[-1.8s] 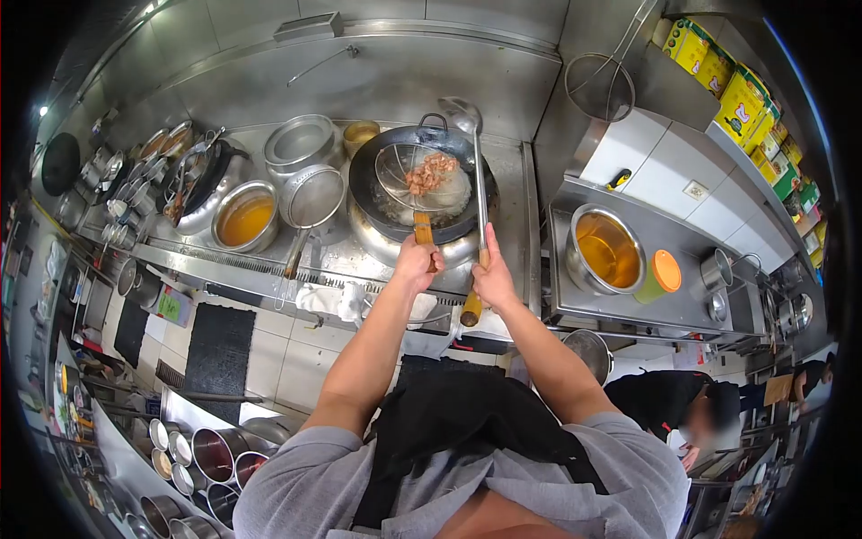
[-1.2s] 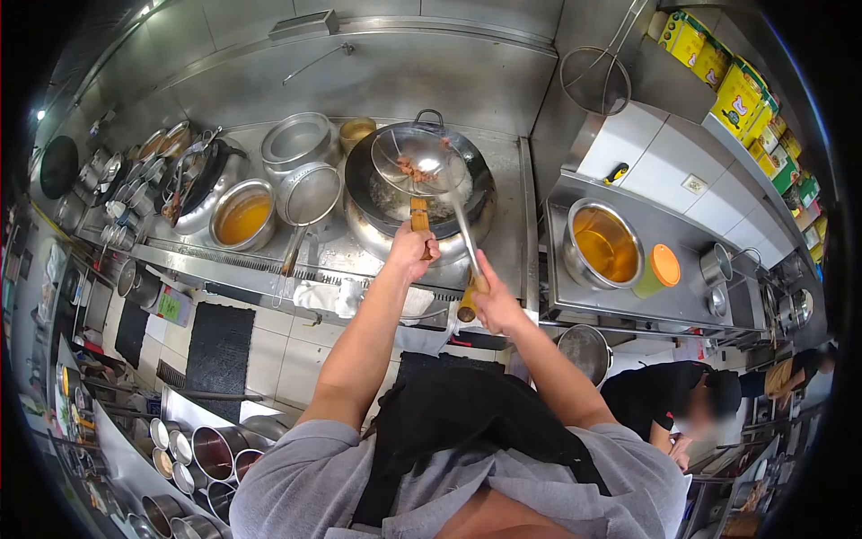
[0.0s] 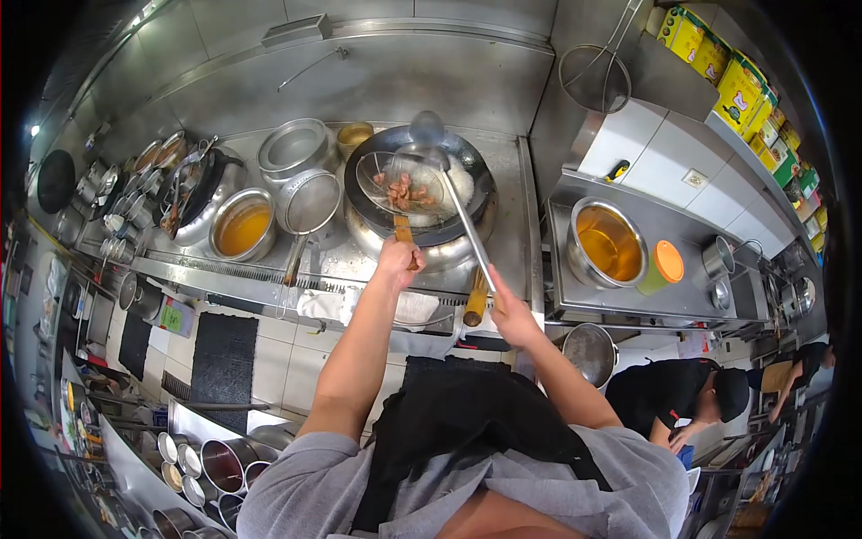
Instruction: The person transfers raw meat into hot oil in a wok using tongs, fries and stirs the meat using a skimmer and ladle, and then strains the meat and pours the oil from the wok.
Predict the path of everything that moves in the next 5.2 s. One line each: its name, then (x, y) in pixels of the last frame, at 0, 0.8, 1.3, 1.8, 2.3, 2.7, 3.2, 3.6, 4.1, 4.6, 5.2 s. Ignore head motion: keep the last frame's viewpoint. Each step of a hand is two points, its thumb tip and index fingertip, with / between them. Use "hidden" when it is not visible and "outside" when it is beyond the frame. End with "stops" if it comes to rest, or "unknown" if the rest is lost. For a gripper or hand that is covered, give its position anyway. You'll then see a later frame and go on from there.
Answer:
wire skimmer with wooden handle: (397, 185) (386, 155) (374, 145) (400, 186) (437, 185) (416, 157) (389, 168) (406, 183) (402, 176) (411, 178) (397, 172)
long steel ladle: (453, 191) (446, 176) (468, 164) (494, 193) (476, 205) (454, 175) (435, 213) (459, 168) (465, 185) (462, 189) (438, 217)
batch of meat pieces: (403, 190) hidden hidden hidden (448, 197) (423, 164) (396, 183) (417, 183) (416, 183) (422, 177) (414, 169)
left hand: (418, 248)/(411, 237) (407, 245)/(383, 217) (346, 203)/(343, 182) (363, 232)/(367, 226) (415, 233)/(416, 232) (422, 224)/(420, 218) (409, 243)/(405, 236) (420, 250)/(416, 242) (419, 242)/(415, 234) (432, 243)/(428, 235) (419, 241)/(415, 233)
right hand: (493, 313)/(493, 267) (447, 244)/(462, 214) (502, 235)/(498, 200) (530, 248)/(525, 215) (502, 275)/(503, 237) (464, 255)/(477, 216) (481, 302)/(476, 258) (468, 272)/(478, 228) (489, 297)/(495, 252) (460, 267)/(475, 231) (475, 293)/(474, 254)

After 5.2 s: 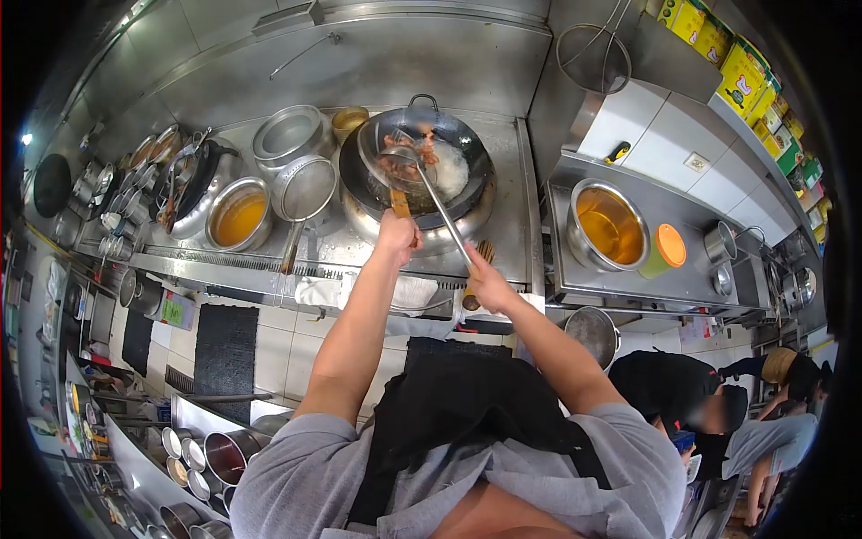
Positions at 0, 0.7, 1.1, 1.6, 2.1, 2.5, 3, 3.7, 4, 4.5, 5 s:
wire skimmer with wooden handle: (391, 155) (385, 150) (396, 153) (380, 134) (407, 161) (386, 150) (392, 165) (391, 155) (393, 149) (379, 135) (378, 142)
long steel ladle: (434, 199) (461, 185) (476, 188) (467, 176) (464, 157) (439, 183) (448, 159) (449, 186) (453, 177) (464, 178) (460, 150)
batch of meat pieces: (408, 151) (400, 166) (421, 164) (420, 167) (419, 170) (392, 160) (404, 165) (402, 158) (401, 157) (387, 147) hidden
left hand: (415, 225)/(411, 216) (404, 220)/(401, 208) (387, 243)/(379, 211) (353, 202)/(351, 180) (404, 222)/(403, 213) (401, 211)/(394, 201) (410, 229)/(402, 216) (415, 222)/(405, 209) (387, 234)/(383, 209) (360, 225)/(355, 194) (387, 234)/(373, 202)
right hand: (474, 277)/(472, 236) (491, 289)/(493, 248) (484, 269)/(492, 232) (460, 243)/(475, 211) (462, 244)/(476, 205) (467, 281)/(470, 238) (465, 252)/(473, 212) (480, 276)/(482, 232) (484, 271)/(484, 228) (499, 259)/(496, 220) (443, 209)/(464, 180)

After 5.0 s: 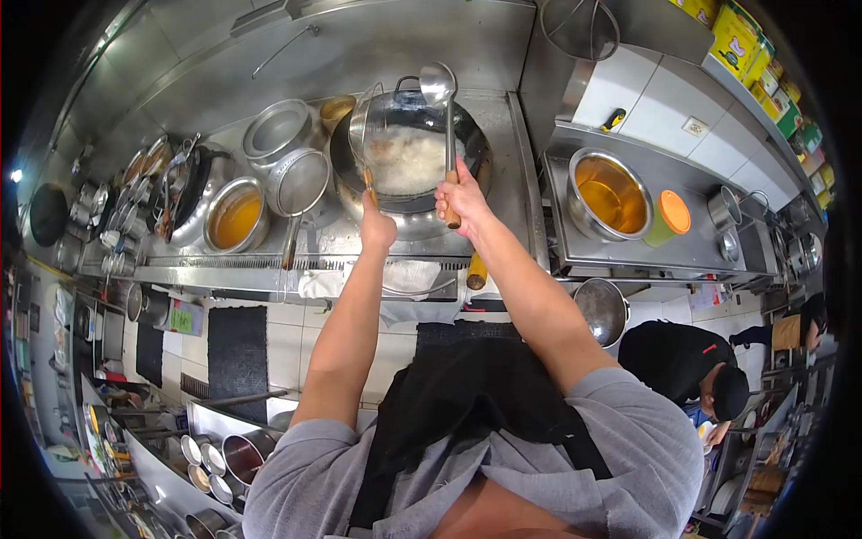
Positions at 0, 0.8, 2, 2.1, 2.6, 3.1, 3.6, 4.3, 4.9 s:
wire skimmer with wooden handle: (366, 128) (344, 115) (228, 213) stops
long steel ladle: (448, 128) (443, 123) (433, 176) (435, 178) (431, 169) (441, 146) (519, 256) (523, 268) (512, 259)
thin grey-white cloth: (416, 313) (416, 313) (416, 313) (416, 313) (416, 313) (416, 313) (416, 313) (428, 336) (396, 312)
left hand: (383, 220)/(365, 189) (374, 216)/(349, 184) (245, 257)/(244, 256) (246, 260)/(244, 260) (301, 355)/(297, 355) (358, 359)/(350, 355) (387, 315)/(369, 309) (446, 355)/(446, 355) (286, 287)/(267, 268)
right hand: (436, 189)/(456, 158) (432, 184)/(456, 155) (506, 248)/(487, 206) (503, 243)/(484, 204) (473, 226)/(459, 185) (474, 234)/(478, 190) (530, 339)/(533, 324) (457, 374)/(443, 353) (482, 356)/(481, 341)

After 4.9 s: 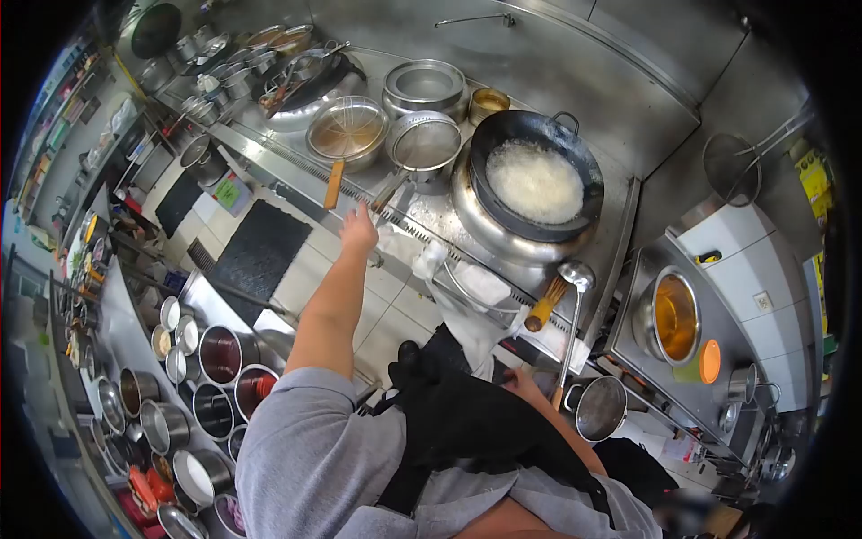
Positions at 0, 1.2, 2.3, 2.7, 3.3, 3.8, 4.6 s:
long steel ladle: (574, 323) (599, 317) (566, 245) (568, 246) (565, 207) (565, 205) (576, 204)
small wadded white cloth: (430, 260) (430, 260) (430, 260) (430, 260) (435, 253) (397, 226) (379, 282)
left hand: (370, 227)/(363, 200) (427, 260)/(420, 231) (393, 224)/(389, 219) (377, 217)/(377, 208) (434, 261)/(428, 236) (402, 226)/(404, 212) (388, 267)/(397, 274)
right hand: (501, 390)/(506, 376) (560, 393)/(569, 394) (561, 339)/(577, 318) (559, 339)/(577, 317) (580, 285)/(589, 253) (586, 270)/(591, 240) (585, 283)/(596, 252)

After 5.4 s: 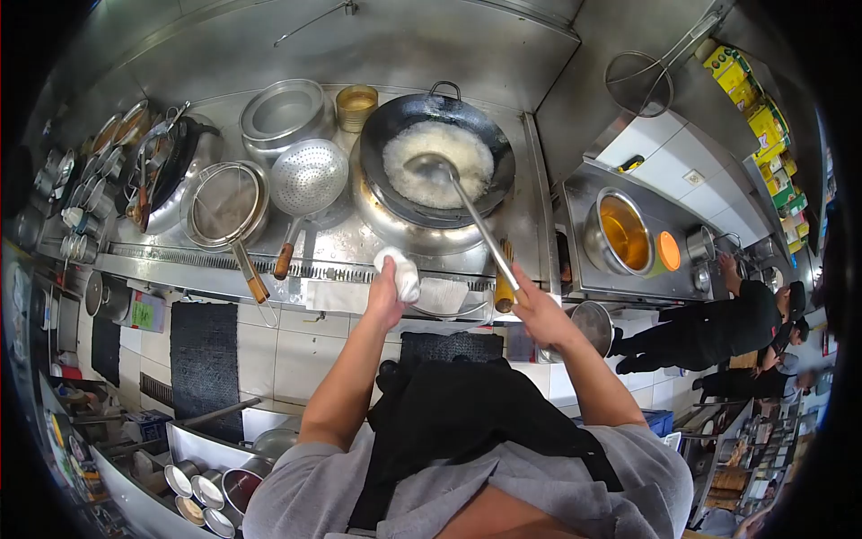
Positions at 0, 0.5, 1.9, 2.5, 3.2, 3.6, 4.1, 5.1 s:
long steel ladle: (469, 209) (492, 216) (518, 170) (511, 184) (577, 233) (513, 171) (486, 168) (490, 222)
small wadded white cloth: (400, 274) (345, 334) (379, 338) (363, 338) (376, 303) (402, 317) (370, 368) (373, 338)
batch of meat pieces: hidden hidden hidden hidden (489, 176) hidden hidden (421, 188)
left hand: (385, 257)/(408, 264) (329, 320)/(352, 324) (386, 327)/(390, 327) (361, 327)/(367, 326) (372, 290)/(378, 289) (406, 308)/(407, 308) (372, 358)/(375, 356) (374, 326)/(378, 326)
right hand: (518, 305)/(518, 261) (534, 308)/(535, 267) (548, 258)/(547, 222) (519, 259)/(530, 228) (598, 326)/(604, 287) (525, 244)/(532, 214) (512, 223)/(512, 201) (541, 301)/(532, 263)

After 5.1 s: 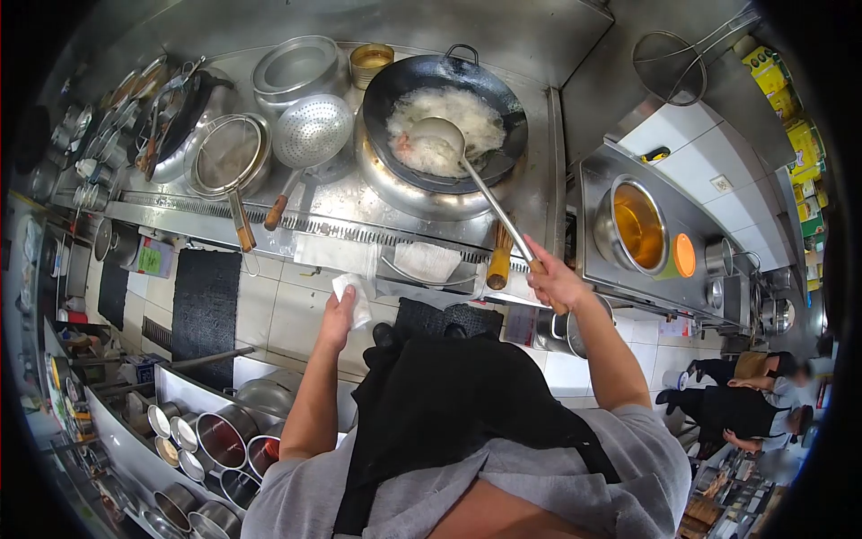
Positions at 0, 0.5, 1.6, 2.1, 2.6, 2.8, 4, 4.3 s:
long steel ladle: (482, 189) (468, 193) (483, 178) (530, 158) (549, 154) (544, 147) (537, 118) (484, 111)
black wok: (444, 123) (444, 123) (445, 124) (446, 123) (446, 123) (445, 125) (428, 125) (387, 128)
small wadded white cloth: (353, 298) (370, 272) (428, 182) (422, 182) (419, 184) (417, 184) (404, 192) (358, 204)
left hand: (349, 285)/(356, 285) (367, 257)/(378, 263) (430, 155)/(433, 168) (434, 167)/(432, 168) (425, 172)/(426, 175) (425, 176)/(423, 177) (411, 183)/(410, 183) (364, 194)/(363, 194)
right hand: (528, 282)/(525, 239) (500, 304)/(506, 257) (524, 280)/(524, 236) (554, 261)/(563, 222) (570, 246)/(577, 209) (567, 239)/(571, 204) (602, 210)/(595, 169) (573, 194)/(553, 148)

